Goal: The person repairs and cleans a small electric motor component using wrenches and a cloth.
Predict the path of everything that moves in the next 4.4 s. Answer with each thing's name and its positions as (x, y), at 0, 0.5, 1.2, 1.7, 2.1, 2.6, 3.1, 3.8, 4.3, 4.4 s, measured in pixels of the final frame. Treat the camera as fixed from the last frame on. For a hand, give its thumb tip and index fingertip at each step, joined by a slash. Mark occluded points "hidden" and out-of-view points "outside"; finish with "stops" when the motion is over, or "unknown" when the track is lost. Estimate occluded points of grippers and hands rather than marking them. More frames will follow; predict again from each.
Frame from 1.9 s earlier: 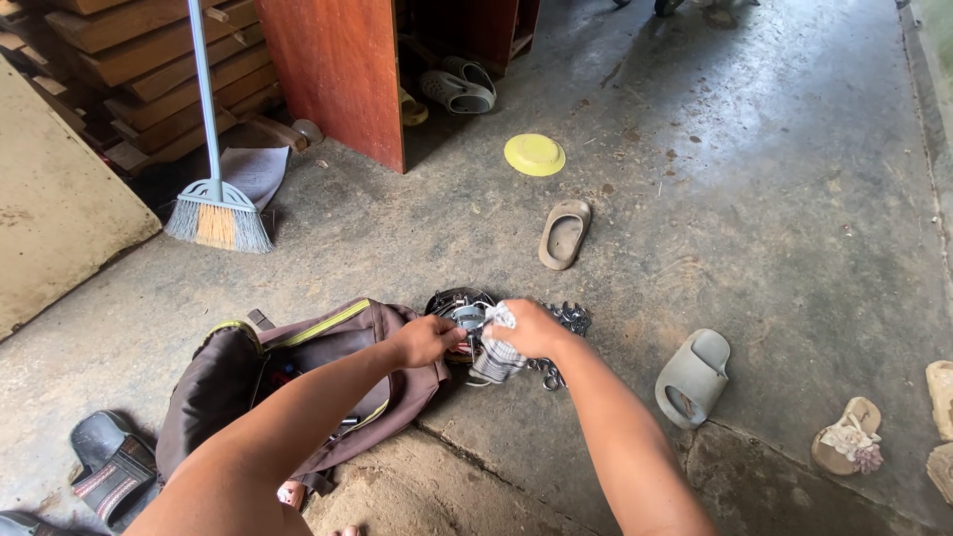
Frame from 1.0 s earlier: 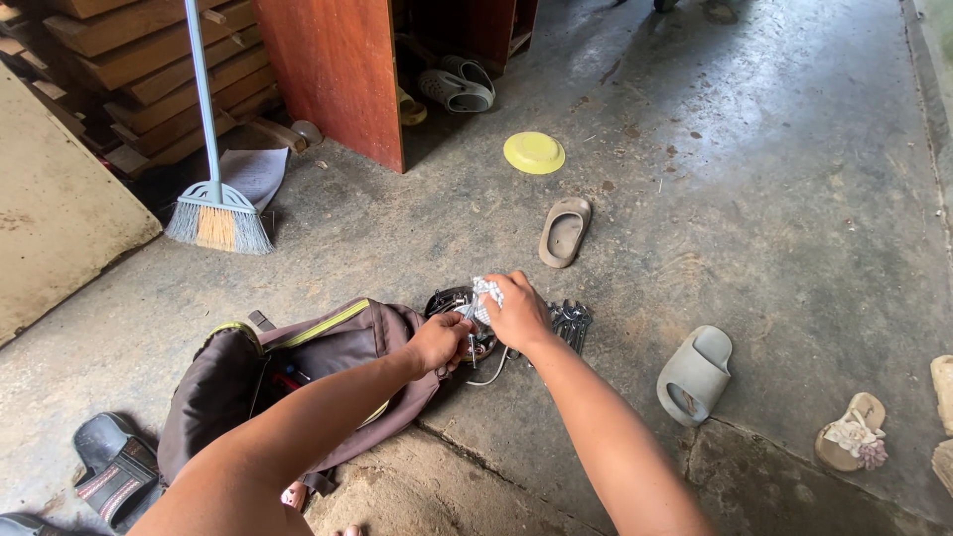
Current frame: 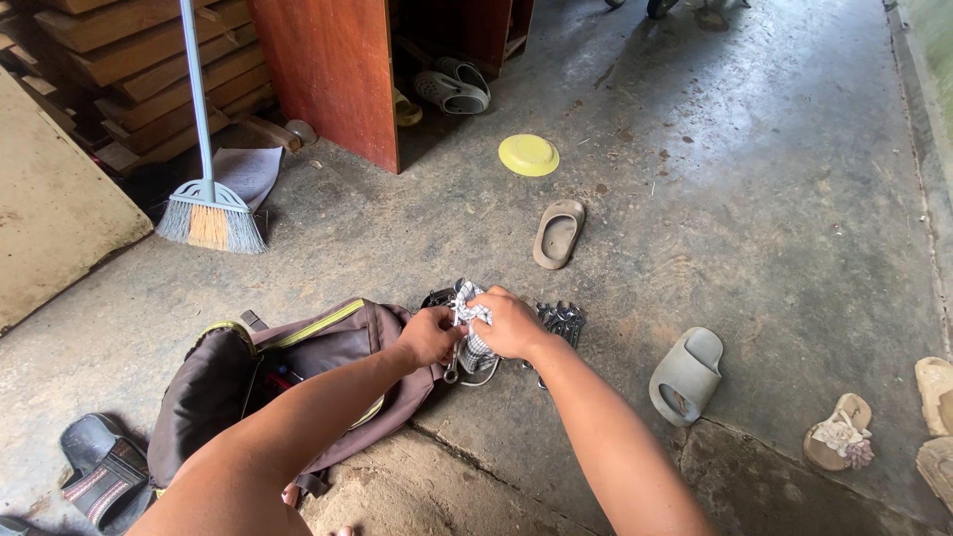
white checkered cloth: (474, 322) (485, 299) (477, 310) (492, 325) (511, 335) (494, 342) (481, 328) (510, 331) (478, 324) (492, 321)
silver combination wrench: (453, 342) (445, 330) (465, 338) (481, 336) (496, 337) (480, 340) (471, 335) (492, 336) (486, 327) (485, 325)
left hand: (468, 328)/(459, 335) (450, 322)/(438, 317) (466, 307)/(470, 322) (473, 348)/(470, 334) (464, 346)/(479, 332) (454, 348)/(458, 334) (470, 339)/(463, 326) (480, 347)/(463, 347) (477, 332)/(464, 336) (479, 329)/(466, 337)
right hand: (477, 323)/(471, 305) (490, 312)/(491, 292) (483, 338)/(482, 316) (505, 333)/(497, 329) (525, 332)/(516, 326) (514, 345)/(500, 337) (490, 346)/(485, 325) (527, 329)/(519, 323) (489, 332)/(483, 322) (509, 324)/(499, 315)

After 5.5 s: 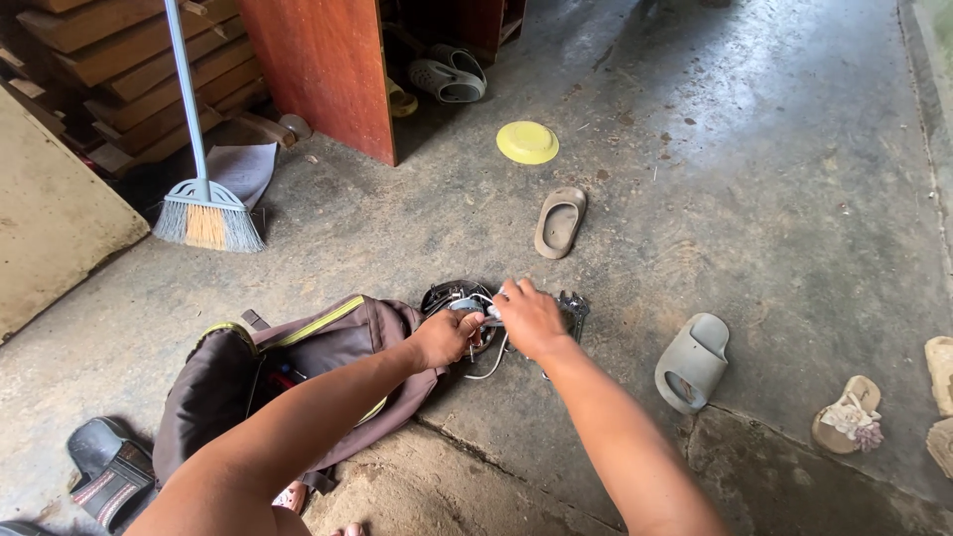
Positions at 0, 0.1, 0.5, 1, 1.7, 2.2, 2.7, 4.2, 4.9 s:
white checkered cloth: (496, 307) (485, 303) (545, 378) (515, 376) (533, 373) (507, 374) (492, 367) (440, 188) (435, 265)
silver combination wrench: (490, 320) (489, 326) (487, 344) (471, 340) (478, 336) (466, 327) (453, 314) (439, 234) (458, 251)
left hand: (483, 316)/(474, 344) (484, 324)/(471, 343) (475, 349)/(462, 339) (466, 352)/(458, 340) (468, 342)/(452, 340) (454, 305)/(446, 312) (449, 282)/(438, 301) (425, 244)/(429, 264) (433, 255)/(436, 276)
right hand: (510, 313)/(502, 304) (496, 323)/(488, 316) (507, 356)/(506, 341) (473, 352)/(478, 334) (493, 351)/(498, 337) (482, 343)/(482, 334) (462, 331)/(472, 336) (439, 217)/(435, 182) (440, 269)/(425, 243)

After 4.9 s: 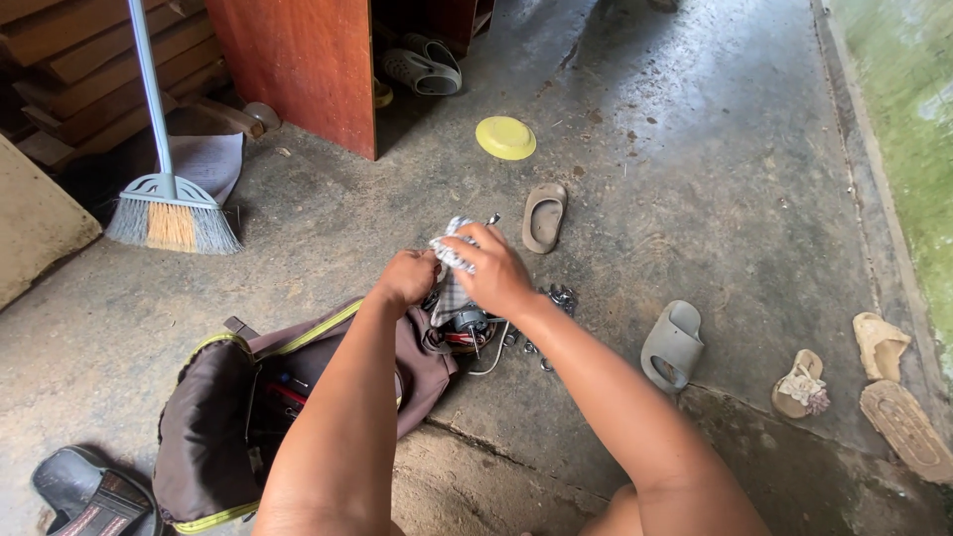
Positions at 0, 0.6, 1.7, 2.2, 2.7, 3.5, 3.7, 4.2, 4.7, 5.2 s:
white checkered cloth: (451, 265) (471, 249) (504, 299) (504, 299) (505, 300) (492, 298) (496, 298) (495, 302) (475, 290) (473, 281)
silver combination wrench: (463, 249) (454, 254) (466, 275) (466, 276) (466, 277) (459, 280) (461, 280) (461, 283) (454, 283) (452, 282)
left hand: (438, 253)/(441, 274) (450, 246)/(443, 277) (455, 266)/(439, 292) (454, 267)/(438, 292) (454, 267)/(438, 291) (452, 270)/(434, 292) stops
right hand: (456, 269)/(441, 242) (472, 266)/(459, 234) (494, 282)/(488, 256) (494, 284)/(489, 258) (497, 285)/(491, 258) (487, 292)/(473, 265) (490, 294)/(478, 269) (489, 298)/(476, 272) (479, 304)/(461, 274) (477, 303)/(467, 267)

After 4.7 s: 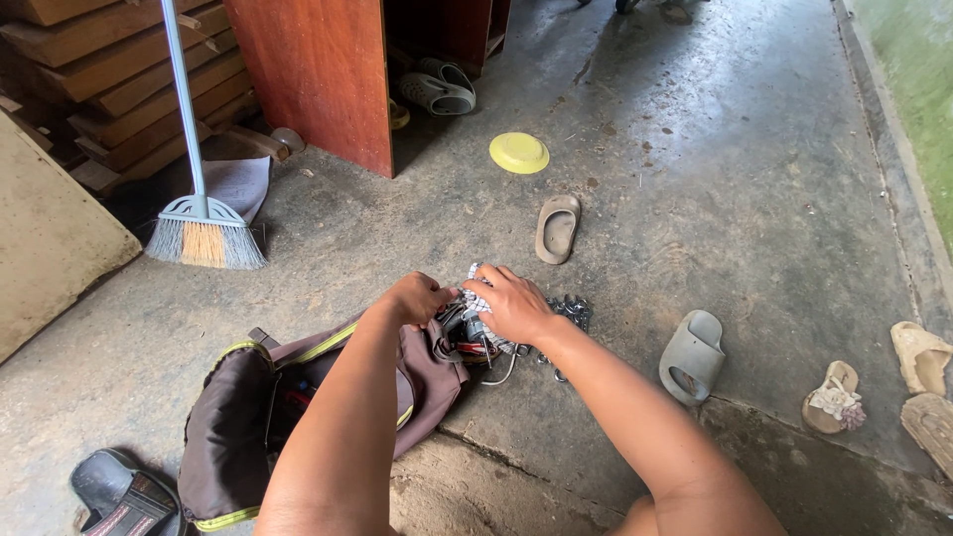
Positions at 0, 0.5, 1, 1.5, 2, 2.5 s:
white checkered cloth: (479, 301) (478, 292) (485, 300) (457, 313) (473, 317) (484, 339)
right hand: (484, 314)/(465, 285) (481, 314)/(471, 278) (493, 316)/(479, 285) (462, 313)/(450, 283) (470, 315)/(465, 288) (477, 325)/(468, 298)

